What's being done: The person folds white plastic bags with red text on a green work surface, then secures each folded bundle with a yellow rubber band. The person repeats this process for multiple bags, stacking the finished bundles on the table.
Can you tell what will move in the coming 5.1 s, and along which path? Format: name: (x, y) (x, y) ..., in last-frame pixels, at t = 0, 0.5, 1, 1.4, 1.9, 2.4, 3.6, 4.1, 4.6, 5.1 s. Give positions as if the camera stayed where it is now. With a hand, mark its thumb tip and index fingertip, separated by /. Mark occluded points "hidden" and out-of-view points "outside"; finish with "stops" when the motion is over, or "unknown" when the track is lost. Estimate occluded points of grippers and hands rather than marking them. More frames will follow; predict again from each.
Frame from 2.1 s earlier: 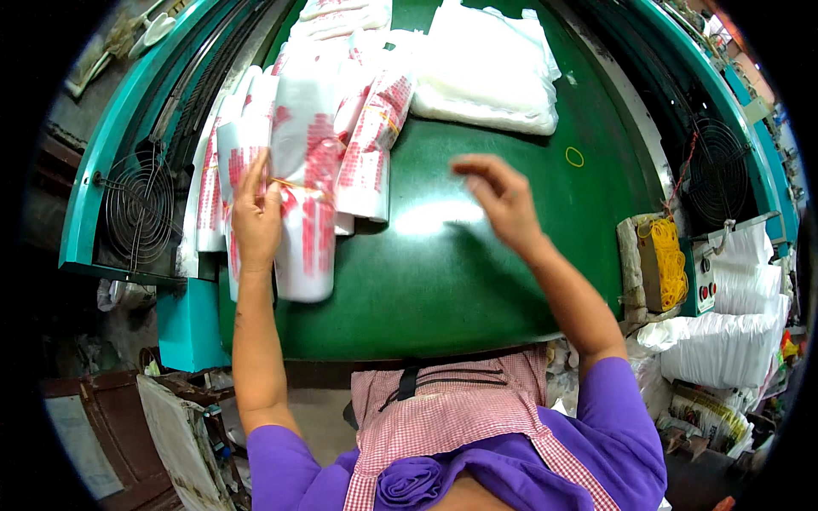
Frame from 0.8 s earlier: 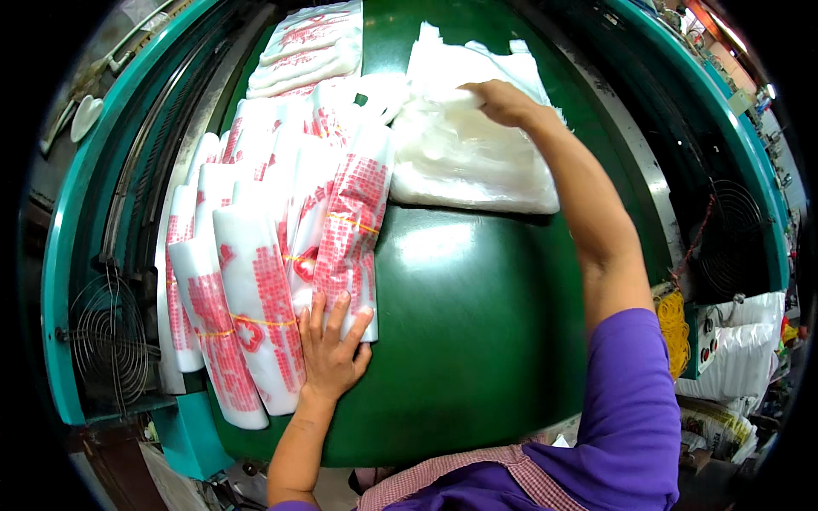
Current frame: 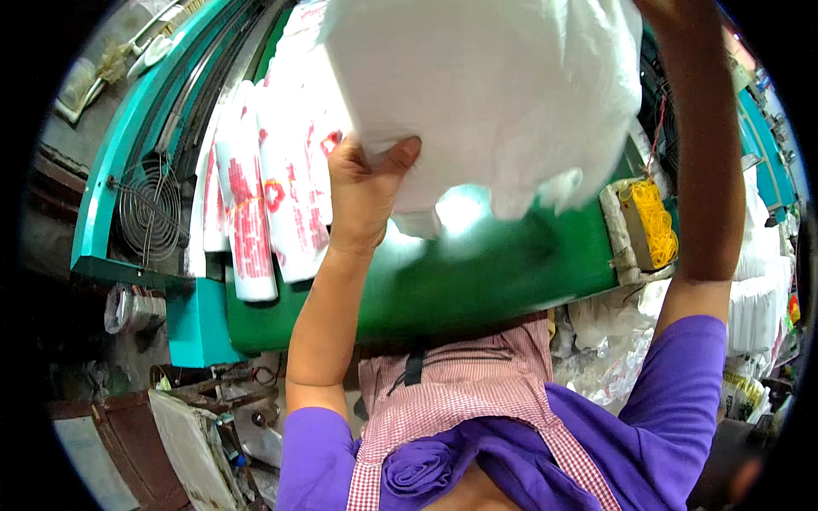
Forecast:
stack of plain white plastic bags: (479, 102) (459, 220) (451, 228) (471, 223) (472, 215) (479, 236) (489, 241) (490, 244) (491, 234) (489, 225)
left hand: (414, 142)/(394, 122) (405, 274)/(383, 236) (395, 278)/(382, 249) (404, 279)/(409, 257) (399, 280)/(409, 252) (388, 307)/(377, 271) (374, 317)/(395, 295) (381, 319)/(400, 311) (458, 266)/(452, 259) (438, 312)/(476, 295)

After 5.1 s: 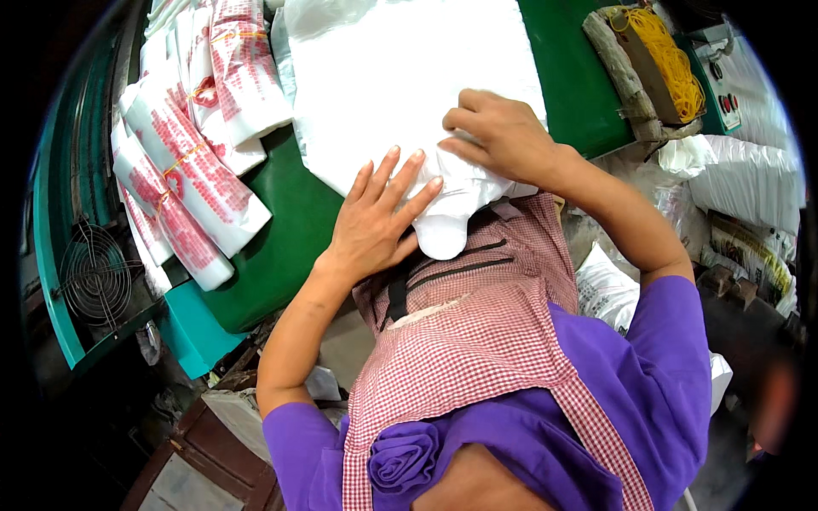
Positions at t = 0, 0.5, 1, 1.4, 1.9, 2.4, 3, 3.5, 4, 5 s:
stack of plain white plastic bags: (412, 96) (408, 94) (425, 70) (399, 59) (395, 68) (412, 156) (418, 155) (417, 175) (421, 169) (412, 179)
yellow rubber band: hidden hidden hidden outside outside outside outside outside outside (440, 73)
left hand: (404, 219)/(443, 186) (404, 181)/(426, 158) (397, 194)/(428, 166) (383, 138)/(385, 140) (399, 159)/(407, 125) (380, 224)/(387, 203) (390, 194)/(403, 165) (362, 214)/(354, 189) (436, 180)/(419, 132) (404, 173)/(387, 121)
right hand: (452, 142)/(455, 124) (553, 151)/(549, 109) (447, 140)/(423, 123) (433, 144)/(410, 95) (478, 190)/(466, 138) (510, 162)/(473, 120) (522, 179)/(483, 148) (487, 143)/(498, 132) (472, 1)/outside (578, 103)/(537, 24)

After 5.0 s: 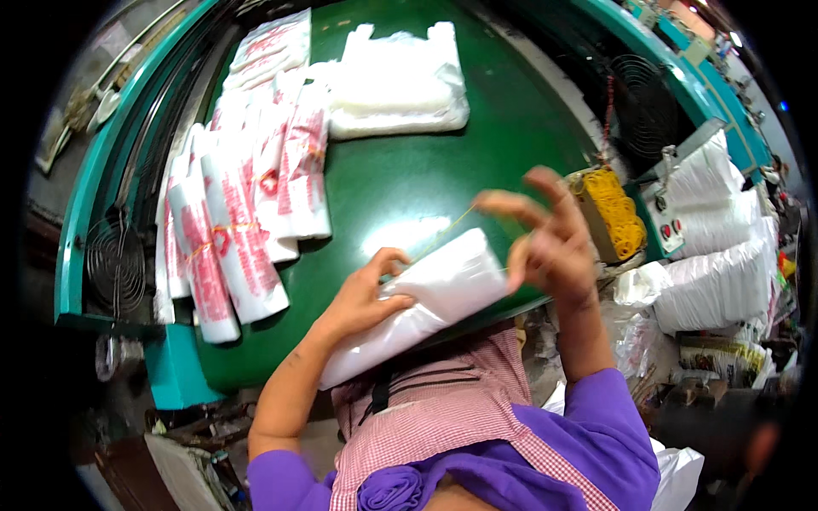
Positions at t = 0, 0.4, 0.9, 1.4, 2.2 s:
stack of plain white plastic bags: (412, 303) (410, 226) (648, 3) outside hidden
yellow rubber band: (447, 230) (414, 219) hidden hidden hidden
stack of white bags with red print: (396, 80) (396, 80) (396, 80) (396, 80) (422, 159)
left hand: (408, 297)/(403, 257) (379, 222)/(365, 202) (382, 238)/(380, 220) (382, 242)/(383, 230) (388, 254)/(386, 233)
right hand: (527, 259)/(509, 210) (424, 308)/(431, 252) (637, 7)/(640, 14) (457, 56)/(463, 32) (461, 231)/(444, 207)

